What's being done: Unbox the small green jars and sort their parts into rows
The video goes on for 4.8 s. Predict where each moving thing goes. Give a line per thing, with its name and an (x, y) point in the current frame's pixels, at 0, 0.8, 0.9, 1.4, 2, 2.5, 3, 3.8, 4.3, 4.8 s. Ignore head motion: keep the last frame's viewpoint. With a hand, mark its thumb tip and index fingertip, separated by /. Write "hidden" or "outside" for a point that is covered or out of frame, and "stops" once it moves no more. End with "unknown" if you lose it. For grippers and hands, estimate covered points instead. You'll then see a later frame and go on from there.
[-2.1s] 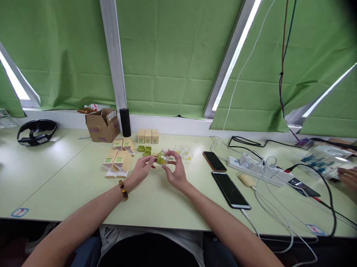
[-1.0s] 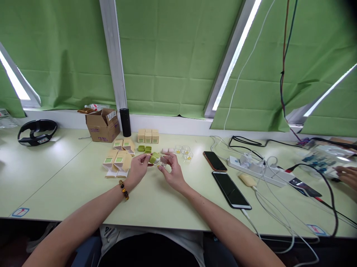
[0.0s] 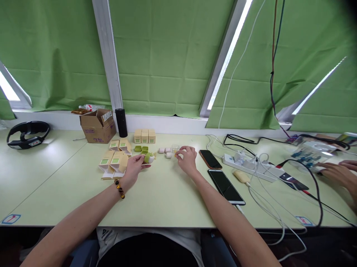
green jar base: (147, 159) (148, 159) (148, 159) (147, 160) (151, 158) (160, 157) (157, 161) stops
left hand: (146, 154)/(148, 157) (147, 154)/(149, 157) (147, 154)/(149, 157) (148, 154)/(150, 158) (152, 157)/(153, 158) (151, 161)/(151, 153) (151, 163)/(156, 155) (152, 165)/(157, 155) (154, 165)/(158, 156) (153, 165)/(158, 157)
right hand: (179, 155)/(176, 155) (182, 156)/(177, 154) (182, 156)/(178, 152) (164, 160)/(164, 154) (151, 164)/(155, 156) (158, 163)/(160, 154) (156, 165)/(156, 155) (156, 161)/(156, 155) (157, 161)/(154, 155) (157, 160)/(153, 154)

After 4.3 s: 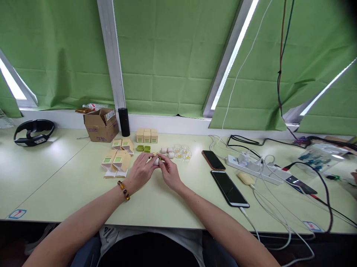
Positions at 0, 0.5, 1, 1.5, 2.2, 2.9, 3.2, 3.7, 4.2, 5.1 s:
green jar base: (158, 159) (158, 159) (158, 159) (162, 156) (152, 167) (151, 175) (153, 176) (154, 174) (156, 171) (164, 159)
white jar insert: (156, 162) (157, 162) (154, 159) (145, 151) (147, 150) (163, 152) (164, 154) (164, 154) (164, 155) hidden
small yellow pin: hidden hidden hidden (157, 156) (156, 166) hidden hidden hidden hidden (157, 156)
left hand: (157, 165)/(160, 155) (155, 164)/(161, 157) (153, 162)/(157, 155) (144, 149)/(147, 148) (146, 148)/(146, 146) (164, 154)/(165, 151) (166, 157)/(166, 152) (166, 157)/(166, 154) (165, 158)/(165, 153) (149, 160)/(153, 156)
right hand: (159, 161)/(156, 154) (160, 160)/(155, 154) (155, 165)/(155, 154) (162, 158)/(163, 151) (153, 170)/(152, 162) (152, 179)/(149, 170) (153, 179)/(150, 172) (155, 176)/(150, 169) (157, 173)/(153, 166) (165, 161)/(163, 152)

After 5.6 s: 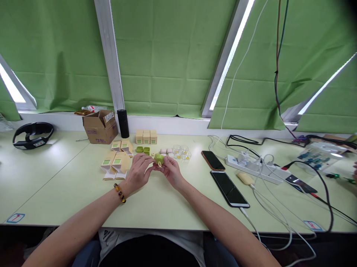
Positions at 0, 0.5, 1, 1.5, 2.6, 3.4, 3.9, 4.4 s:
green jar base: (158, 159) (157, 162) (156, 160) (156, 163) (155, 162) (154, 163) (153, 163) (155, 167)
small yellow pin: (160, 164) (155, 162) (153, 159) (152, 160) (152, 160) (154, 163) (153, 163) hidden
right hand: (164, 157)/(160, 160) (163, 158)/(155, 165) (157, 164)/(159, 158) (153, 169)/(155, 157) (154, 168)/(155, 157) (157, 168)/(156, 158) (158, 168)/(153, 160) (161, 165)/(156, 166)

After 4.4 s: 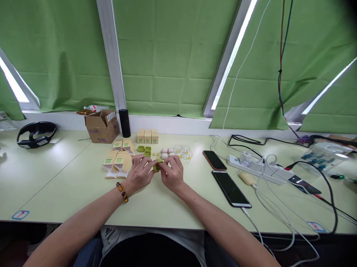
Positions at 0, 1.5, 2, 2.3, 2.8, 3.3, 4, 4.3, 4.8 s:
green jar base: (156, 166) (147, 154) (143, 149) (142, 148) (142, 150) (139, 149) (140, 153) (140, 154) hidden
small yellow pin: hidden (159, 164) (157, 157) (155, 157) (154, 158) (158, 157) stops
left hand: (153, 167)/(158, 161) (148, 158)/(145, 150) (141, 148)/(140, 150) (139, 147)/(141, 151) (139, 149)/(140, 153) (139, 150)/(139, 154) (135, 155)/(138, 158) (136, 156)/(139, 158) (140, 159)/(142, 162)
right hand: (162, 164)/(157, 165) (162, 163)/(159, 166) (160, 158)/(157, 158) (157, 156)/(154, 158) (156, 157)/(153, 158) (164, 152)/(162, 154) (160, 158)/(158, 158) (160, 157)/(158, 159) (166, 152)/(163, 153)

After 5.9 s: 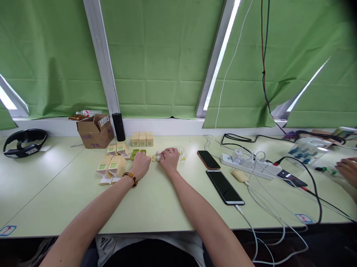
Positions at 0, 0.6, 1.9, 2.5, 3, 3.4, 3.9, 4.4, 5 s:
small beige carton with green label: (150, 141) (150, 141) (150, 141) (150, 140) (153, 139) (152, 163) (155, 168) (155, 166) (161, 166)
left hand: (145, 161)/(147, 165) (135, 149)/(135, 152) (147, 146)/(148, 139) (148, 145)/(152, 140) (152, 142)/(152, 135) (150, 154)/(143, 150) (148, 160)/(146, 158) (151, 171)/(149, 159) (145, 172)/(154, 167)
right hand: (163, 154)/(161, 155) (160, 159)/(158, 159) (158, 176)/(154, 175) (158, 176)/(154, 174) (158, 176)/(154, 174) (158, 171)/(160, 163) (156, 177)/(156, 160) (157, 175)/(158, 159) (158, 174)/(163, 155)

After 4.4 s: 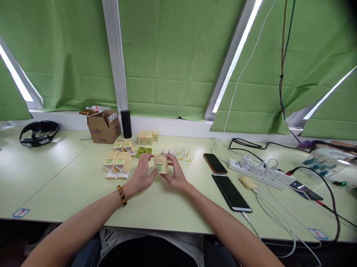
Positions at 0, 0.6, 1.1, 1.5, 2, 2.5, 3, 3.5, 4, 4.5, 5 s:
left hand: (157, 169)/(156, 157) (151, 170)/(160, 165) (156, 171)/(157, 161) (154, 172)/(153, 158) (159, 173)/(155, 164) (156, 173)/(163, 165) (158, 175)/(164, 167) (158, 176)/(163, 166) (154, 173)/(160, 163) (154, 171)/(161, 158) (154, 171)/(160, 157)
right hand: (163, 174)/(164, 158) (163, 173)/(170, 154) (158, 175)/(160, 160) (163, 171)/(166, 155) (164, 169)/(163, 159) (163, 174)/(161, 157) (163, 176)/(162, 157) (165, 175)/(164, 157) (174, 166)/(169, 156) (173, 164)/(164, 160) (166, 170)/(156, 160)

